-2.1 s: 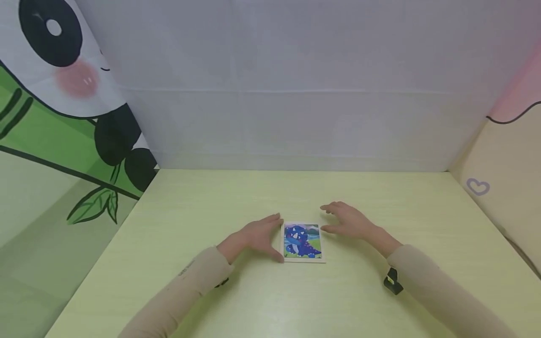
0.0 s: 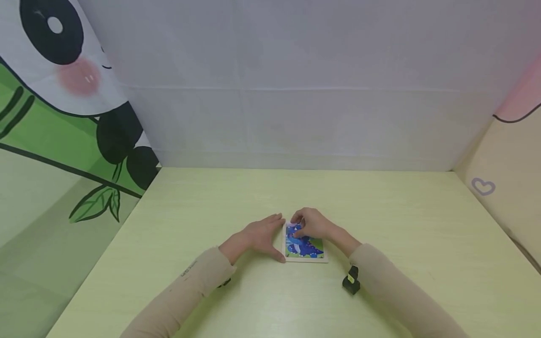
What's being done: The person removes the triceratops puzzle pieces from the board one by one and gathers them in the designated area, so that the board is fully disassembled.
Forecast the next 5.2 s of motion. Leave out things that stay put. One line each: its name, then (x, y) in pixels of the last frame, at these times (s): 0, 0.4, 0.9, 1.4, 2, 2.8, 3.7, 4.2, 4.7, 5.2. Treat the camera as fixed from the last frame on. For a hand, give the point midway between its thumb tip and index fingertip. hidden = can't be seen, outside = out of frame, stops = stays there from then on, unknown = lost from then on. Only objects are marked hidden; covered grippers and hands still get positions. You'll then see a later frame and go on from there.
pink and blue corner puzzle piece: (292, 230) (292, 229) (292, 230) (292, 230) (292, 230) (323, 220) (332, 220) stops
right hand: (285, 229) (284, 228) (286, 228) (286, 228) (286, 228) (318, 218) (327, 219) (327, 218) (318, 218) (292, 226)

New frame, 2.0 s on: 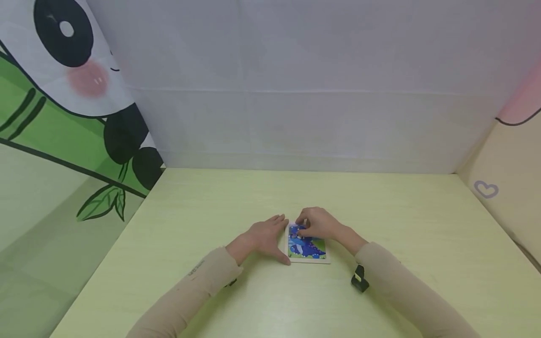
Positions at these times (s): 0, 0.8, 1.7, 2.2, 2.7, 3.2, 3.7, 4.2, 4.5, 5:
pink and blue corner puzzle piece: (295, 230) (325, 221) (335, 220) stops
right hand: (289, 228) (320, 219) (329, 220) (329, 220) (320, 219) (295, 226) stops

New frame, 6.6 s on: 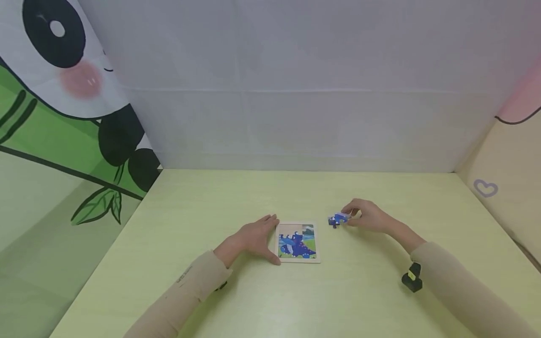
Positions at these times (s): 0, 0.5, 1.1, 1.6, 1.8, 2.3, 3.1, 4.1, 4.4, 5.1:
blue dinosaur-head edge puzzle piece: (341, 219) (350, 220) stops
sky and mountain corner puzzle piece: (308, 230) (308, 230) (308, 230) (308, 230) (308, 230) (308, 230) (308, 230) (309, 229) (310, 229) (322, 224)
right hand: (336, 218) (346, 220) (346, 221) (346, 221) (343, 221) (311, 226) (301, 232) (302, 230) (303, 229) (317, 223)

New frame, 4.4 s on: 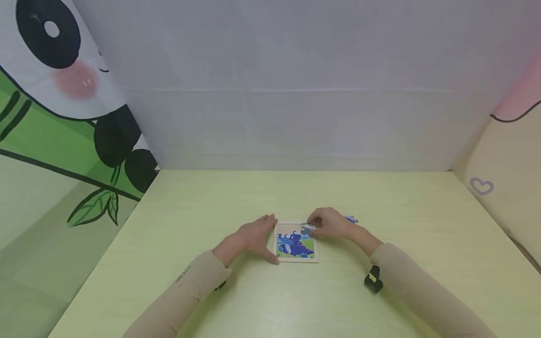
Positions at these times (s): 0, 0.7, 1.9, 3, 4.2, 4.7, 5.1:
sky and mountain corner puzzle piece: (308, 228) (319, 223) (366, 221) stops
right hand: (301, 229) (314, 223) (360, 219) (352, 215) (278, 239) stops

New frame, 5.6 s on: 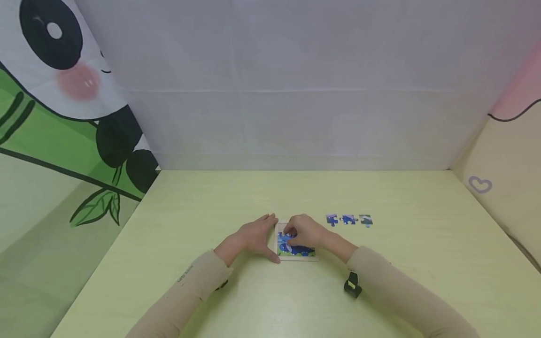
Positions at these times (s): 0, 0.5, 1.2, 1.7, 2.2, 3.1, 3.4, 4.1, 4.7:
light blue edge puzzle piece: (284, 238) (285, 238) (310, 232) (332, 231) (337, 234) stops
right hand: (278, 238) (278, 237) (303, 230) (325, 232) (329, 235) (322, 229) (300, 233) (289, 237) (287, 236)

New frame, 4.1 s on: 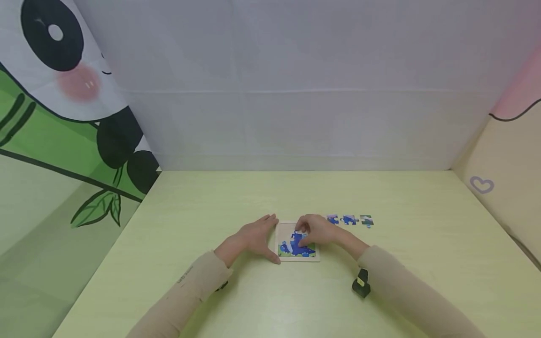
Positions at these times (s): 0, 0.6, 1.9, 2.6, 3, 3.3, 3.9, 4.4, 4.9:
dark blue dinosaur-body puzzle piece: (297, 239) (297, 238) (320, 232) (355, 235) stops
right hand: (289, 238) (288, 237) (312, 225) (348, 227) (346, 228) (346, 228) (346, 228) (332, 225) (303, 233)

